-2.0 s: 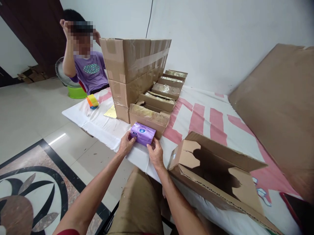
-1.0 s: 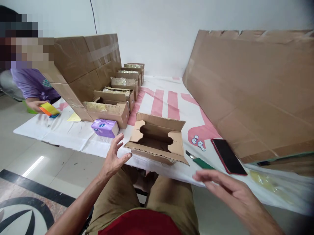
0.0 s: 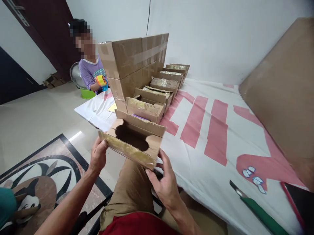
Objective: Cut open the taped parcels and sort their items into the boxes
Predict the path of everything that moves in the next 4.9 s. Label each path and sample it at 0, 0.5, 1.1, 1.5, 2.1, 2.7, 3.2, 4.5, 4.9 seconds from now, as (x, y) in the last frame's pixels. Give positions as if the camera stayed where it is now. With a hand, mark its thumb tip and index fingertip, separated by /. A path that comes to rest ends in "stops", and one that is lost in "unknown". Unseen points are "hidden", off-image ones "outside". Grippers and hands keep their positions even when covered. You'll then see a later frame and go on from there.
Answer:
open cardboard box with notched flaps: (132, 140) (126, 131) (130, 128) (136, 125) (148, 113) (147, 116) (142, 119) stops
green utility knife: (260, 212) (260, 212) (260, 212) (260, 212) (260, 212) (260, 212) (260, 212) (230, 185) (242, 192)
left hand: (106, 138)/(110, 133) (107, 134)/(104, 129) (136, 147)/(121, 135) (141, 141)/(128, 130) (152, 129)/(139, 120) (147, 134)/(138, 124) (145, 145)/(145, 138) (134, 150)/(139, 148) (126, 146)/(130, 148)
right hand: (150, 168)/(159, 149) (145, 156)/(151, 143) (146, 158)/(148, 144) (150, 158)/(150, 144) (156, 156)/(160, 145) (156, 154)/(157, 145) (157, 152)/(158, 144) (230, 190)/(227, 181) (162, 171)/(158, 167)

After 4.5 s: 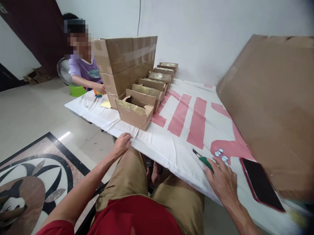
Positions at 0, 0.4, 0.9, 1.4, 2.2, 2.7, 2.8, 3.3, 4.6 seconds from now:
green utility knife: (206, 163) (214, 167) stops
left hand: (128, 140)/(132, 139) (120, 137)/(124, 139) (122, 138)/(122, 140) (119, 142)/(120, 143) (135, 157)/(138, 142) (136, 156)/(137, 143) (135, 156)/(137, 143) (134, 155)/(136, 145) (132, 154)/(136, 145)
right hand: (206, 165)/(204, 159) (152, 156)/(150, 153) (150, 152)/(148, 155) (149, 156)/(148, 159) (151, 162)/(151, 151) (151, 165)/(150, 154) stops

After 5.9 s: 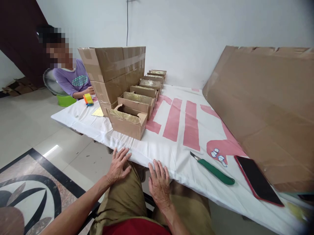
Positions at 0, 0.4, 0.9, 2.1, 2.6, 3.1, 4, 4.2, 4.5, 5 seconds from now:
left hand: (129, 165)/(132, 154) (118, 145)/(117, 137) (114, 127)/(111, 123) (119, 126)/(114, 123) (118, 128)/(113, 123) (117, 130)/(108, 123) (118, 131)/(113, 123) stops
right hand: (152, 175)/(149, 164) (154, 166)/(151, 158) (133, 140)/(141, 127) (141, 137)/(144, 129) (142, 137)/(145, 127) (143, 137)/(144, 128) (143, 137)/(142, 129) stops

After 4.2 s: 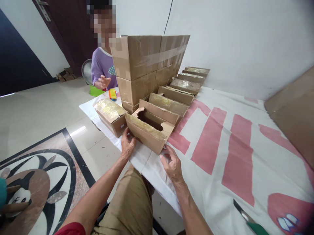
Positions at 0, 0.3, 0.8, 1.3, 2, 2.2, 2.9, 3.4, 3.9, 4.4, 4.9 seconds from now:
taped cardboard parcel: (111, 116) (111, 116) (111, 116) (111, 116) (111, 116) (111, 116) (107, 120) (108, 142) (178, 178) (195, 185) (203, 187)
small blue-edged white label: (123, 126) (123, 126) (123, 126) (123, 126) (123, 126) (123, 126) (121, 130) hidden hidden hidden (167, 166)
left hand: (133, 138)/(130, 127) (134, 139)/(130, 126) (133, 139)/(128, 127) (133, 138)/(130, 127) (100, 126)/(93, 119) (92, 108)/(92, 108) (88, 112)/(93, 116) (84, 140)/(90, 140) (135, 179)/(141, 166) (153, 202)/(151, 172) (164, 231)/(163, 189)
right hand: (162, 155)/(163, 144) (162, 155)/(163, 144) (163, 154)/(163, 147) (163, 154)/(163, 147) (136, 161)/(134, 153) (119, 146)/(121, 132) (111, 147)/(117, 132) (124, 174)/(131, 155) (196, 214)/(200, 199) (204, 216)/(209, 207) (210, 218)/(214, 210)

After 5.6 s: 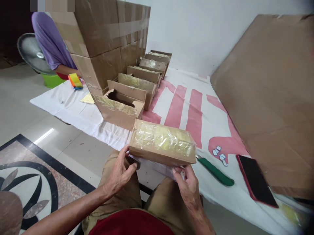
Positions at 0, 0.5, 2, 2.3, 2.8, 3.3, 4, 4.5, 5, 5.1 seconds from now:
taped cardboard parcel: (162, 143) (162, 148) (173, 149) (170, 147) (169, 145) (168, 146) (176, 154) stops
small blue-edged white label: hidden hidden hidden (143, 144) (143, 144) (133, 142) (164, 197) (188, 207) (191, 201) (189, 201)
left hand: (135, 162)/(133, 145) (135, 165)/(131, 148) (139, 169)/(140, 152) (134, 153)/(138, 146) (138, 148)/(143, 147) (132, 142)/(131, 145) (167, 201)/(161, 201) (194, 214)/(189, 213) (197, 211)/(191, 206) (194, 207)/(188, 204)
right hand: (174, 168)/(176, 164) (178, 178)/(180, 168) (176, 171)/(190, 152) (169, 162)/(171, 148) (169, 162)/(170, 148) (169, 163)/(171, 148) (174, 201)/(169, 197) (201, 210)/(199, 214) (201, 204)/(200, 208) (198, 204)/(197, 207)

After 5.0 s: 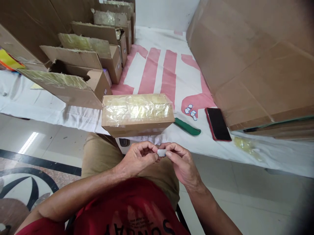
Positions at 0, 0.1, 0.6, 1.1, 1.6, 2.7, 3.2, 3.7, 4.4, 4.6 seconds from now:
open cardboard box with notched flaps: (73, 81) (73, 81) (73, 81) (73, 81) (73, 81) (73, 81) (79, 84) (81, 83) (81, 83) (71, 81)
taped cardboard parcel: (138, 114) (138, 114) (138, 114) (136, 116) (134, 117) (143, 118) (146, 115) (145, 117) (144, 117) (143, 115)
small blue-edged white label: (161, 153) (161, 153) (206, 127) (195, 113) hidden hidden hidden hidden hidden hidden
left hand: (161, 157)/(158, 156) (159, 155)/(155, 155) (118, 147)/(119, 147) unknown
right hand: (165, 152)/(166, 155) (164, 152)/(165, 155) (210, 129)/(207, 132) (196, 113)/(194, 116) (190, 115)/(188, 119) (160, 138)/(163, 130) (154, 133)/(159, 114) (153, 134)/(159, 117) (152, 133)/(157, 117) (152, 132)/(158, 113)

